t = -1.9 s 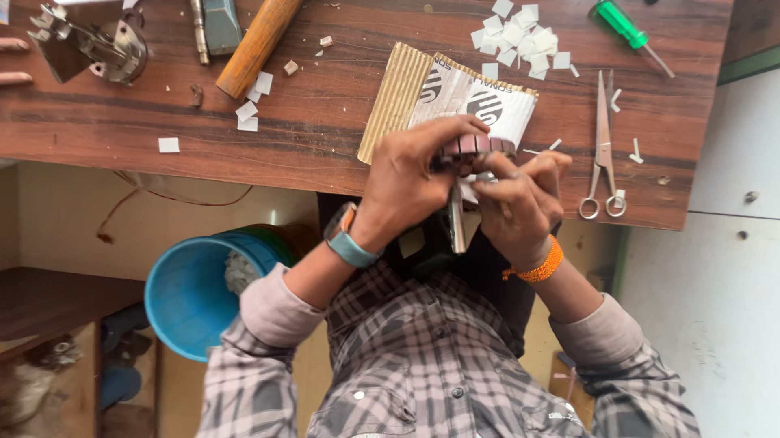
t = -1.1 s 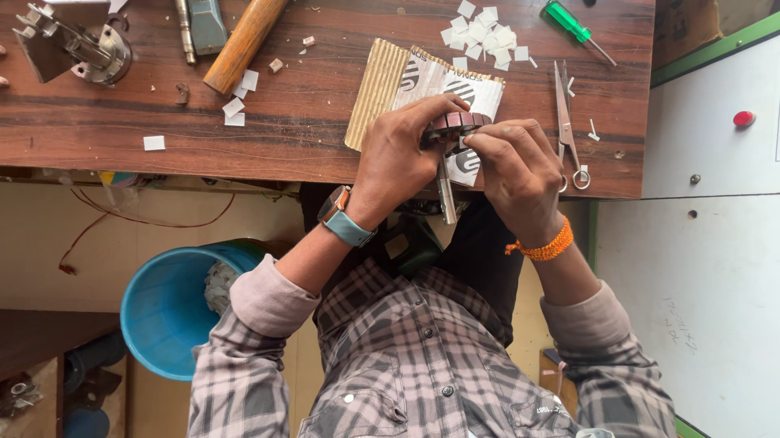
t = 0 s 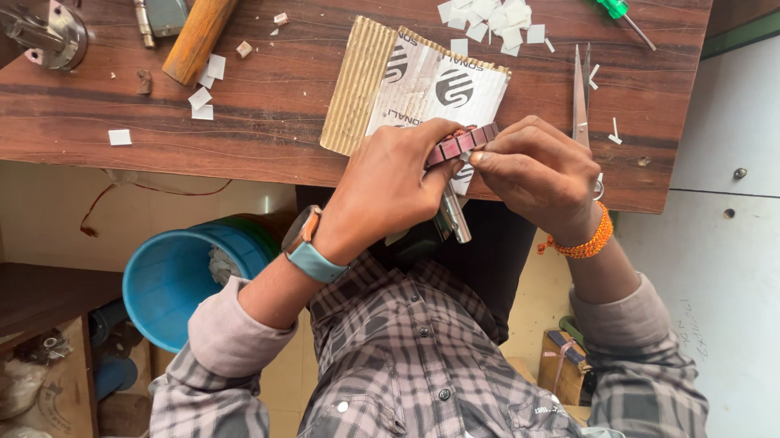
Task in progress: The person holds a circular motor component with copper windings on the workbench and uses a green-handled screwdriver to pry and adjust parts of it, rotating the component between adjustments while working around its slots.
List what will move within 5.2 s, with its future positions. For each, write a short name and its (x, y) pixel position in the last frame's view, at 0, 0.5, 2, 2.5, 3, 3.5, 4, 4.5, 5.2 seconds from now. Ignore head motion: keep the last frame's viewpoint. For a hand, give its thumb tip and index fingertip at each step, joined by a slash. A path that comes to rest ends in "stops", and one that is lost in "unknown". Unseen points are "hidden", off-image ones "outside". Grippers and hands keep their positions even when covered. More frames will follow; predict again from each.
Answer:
round motor stator with copper windings: (451, 147) (453, 142) (426, 163) (428, 188) (431, 190) (432, 194) (438, 185) (446, 100) (433, 121)
green-handled screwdriver: (619, 11) (619, 11) (619, 11) (619, 11) (619, 11) (619, 11) (619, 11) (619, 11) (603, 15)
small white insulation paper piece: (466, 157) (471, 149) (435, 180) hidden hidden hidden hidden hidden hidden
left hand: (451, 163)/(462, 131) (461, 160)/(455, 133) (438, 187)/(414, 147) (445, 207)/(420, 173) (441, 218)/(424, 189) (440, 218)/(421, 193) (441, 215)/(429, 177) (446, 118)/(445, 71) (427, 150)/(435, 119)
right hand: (469, 162)/(477, 157) (477, 159)/(478, 151) (434, 185)/(450, 136) (437, 201)/(457, 156) (445, 206)/(457, 184) (449, 206)/(458, 191) (460, 191)/(470, 155) (456, 99)/(460, 70) (593, 21)/outside

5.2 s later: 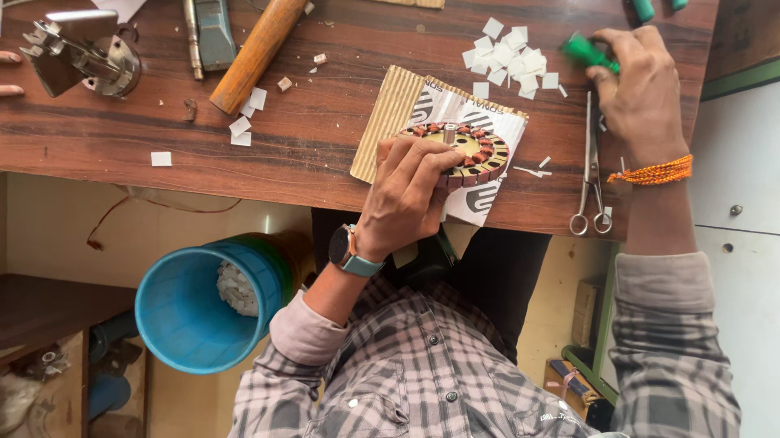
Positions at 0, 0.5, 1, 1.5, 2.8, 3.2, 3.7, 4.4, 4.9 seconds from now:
round motor stator with copper windings: (453, 153) (447, 157) (447, 156) (448, 156) (457, 152) (467, 152) stops
green-handled screwdriver: (608, 64) (623, 144) (579, 180) (540, 194) (510, 179) (558, 202) (535, 196) (516, 189) (511, 172)
left hand: (446, 180)/(457, 152) (462, 189)/(459, 158) (458, 190)/(458, 161) (461, 184)/(462, 160) (470, 183)/(484, 149) (468, 179)/(479, 115) (475, 178)/(493, 140) (479, 175)/(492, 146) (491, 181)/(493, 151)
right hand: (598, 68)/(609, 34) (633, 153)/(659, 121) (572, 184)/(670, 156) (541, 196)/(590, 183) (494, 183)/(513, 165) (546, 197)/(575, 182) (526, 193)/(548, 178) (503, 186)/(515, 164) (503, 170)/(509, 147)

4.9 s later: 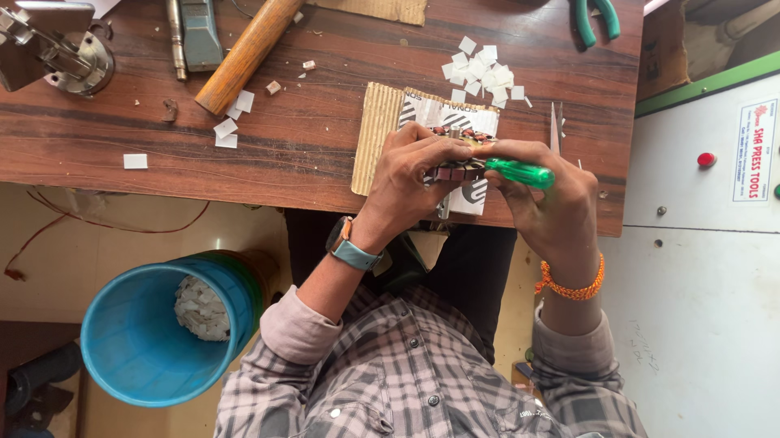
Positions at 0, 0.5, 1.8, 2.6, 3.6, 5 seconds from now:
green-handled screwdriver: (497, 167) (525, 176) (521, 175) (506, 164) (508, 215) (474, 208)
left hand: (470, 183)/(472, 153) (460, 181)/(473, 133) (439, 180)/(451, 114) (436, 181)/(467, 150) (432, 184)/(446, 134) (449, 168)/(460, 138)
right hand: (484, 169)/(490, 147) (510, 175)/(523, 157) (511, 178)/(525, 162) (493, 169)/(500, 147) (497, 215)/(508, 201) (455, 199)/(469, 188)

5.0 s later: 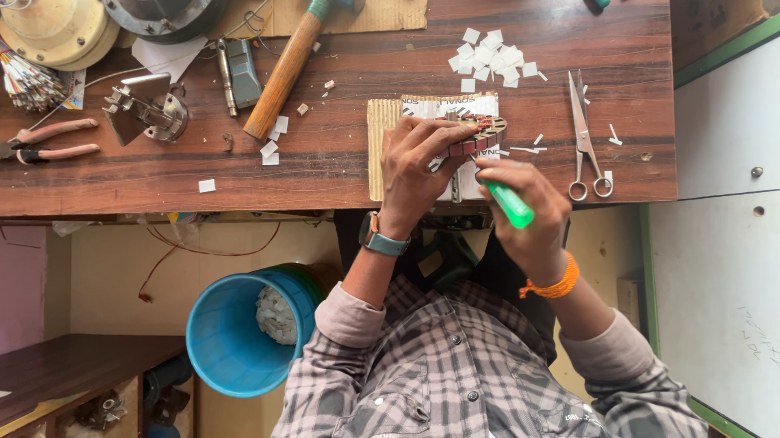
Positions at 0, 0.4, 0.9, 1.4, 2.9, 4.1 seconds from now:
round motor stator with copper windings: (457, 135) (459, 135) (457, 140) (456, 149) (448, 153) (439, 144)
green-handled screwdriver: (495, 189) (506, 171) (592, 160) (554, 162) (635, 171) (538, 191)
left hand: (473, 156)/(476, 124) (475, 156)/(479, 126) (462, 170)/(449, 116) (457, 176)/(453, 149) (458, 176)/(445, 150) (446, 172)/(427, 117)
right hand: (476, 182)/(486, 169) (490, 166)/(498, 156) (586, 165)/(592, 151) (546, 165)/(552, 151) (637, 177)/(636, 167) (529, 196)/(539, 174)

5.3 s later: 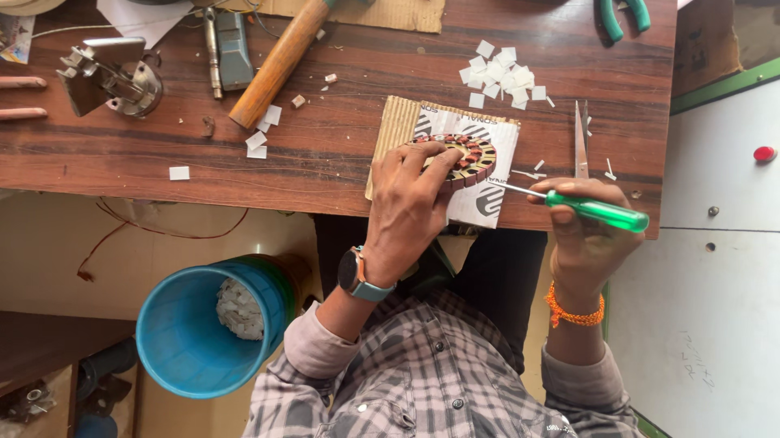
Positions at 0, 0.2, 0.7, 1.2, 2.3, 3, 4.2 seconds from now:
green-handled screwdriver: (562, 201) (550, 192) (489, 186) (512, 205) (499, 175) (479, 172) (561, 200)
left hand: (446, 183)/(456, 149) (435, 188)/(449, 154) (445, 191)/(455, 153) (445, 196)/(436, 132) (451, 191)/(460, 158) (448, 190)/(447, 153) (424, 185)/(431, 167)
right hand: (558, 209)/(564, 186) (544, 197)/(549, 176) (476, 194)/(477, 172) (494, 204)/(506, 188) (490, 180)/(490, 160) (472, 186)/(475, 161) (564, 203)/(560, 186)

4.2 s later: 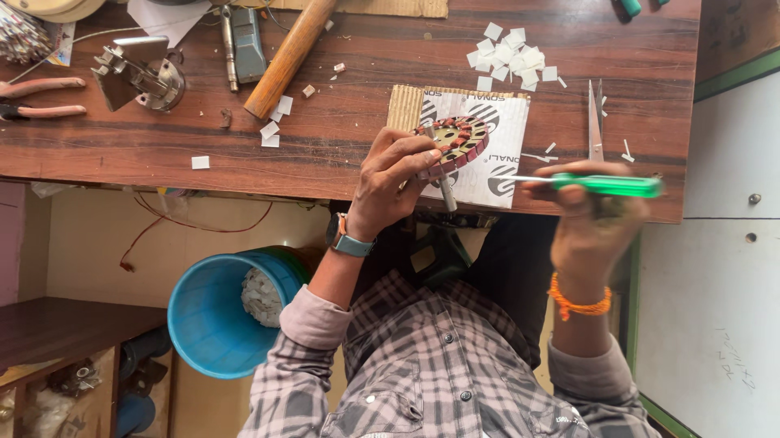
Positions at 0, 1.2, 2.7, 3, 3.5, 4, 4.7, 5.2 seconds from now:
round motor stator with copper windings: (441, 146) (439, 145) (434, 155) (438, 154) (439, 154) (434, 157) stops
green-handled screwdriver: (572, 183) (514, 201) (505, 184) (497, 172) (478, 180) (567, 171) (506, 172) (469, 154)
left hand: (434, 172)/(440, 153) (451, 164)/(450, 134) (442, 181)/(442, 150) (446, 181)/(448, 143) (449, 181)/(450, 149) (448, 188)/(448, 148) (459, 181)/(428, 121) (449, 170)/(445, 144)
right hand: (574, 185)/(571, 168) (505, 207)/(515, 188) (483, 188)/(496, 170) (478, 177)/(489, 159) (458, 182)/(466, 163) (568, 181)/(563, 152) (503, 175)/(496, 159) (465, 164)/(465, 146)

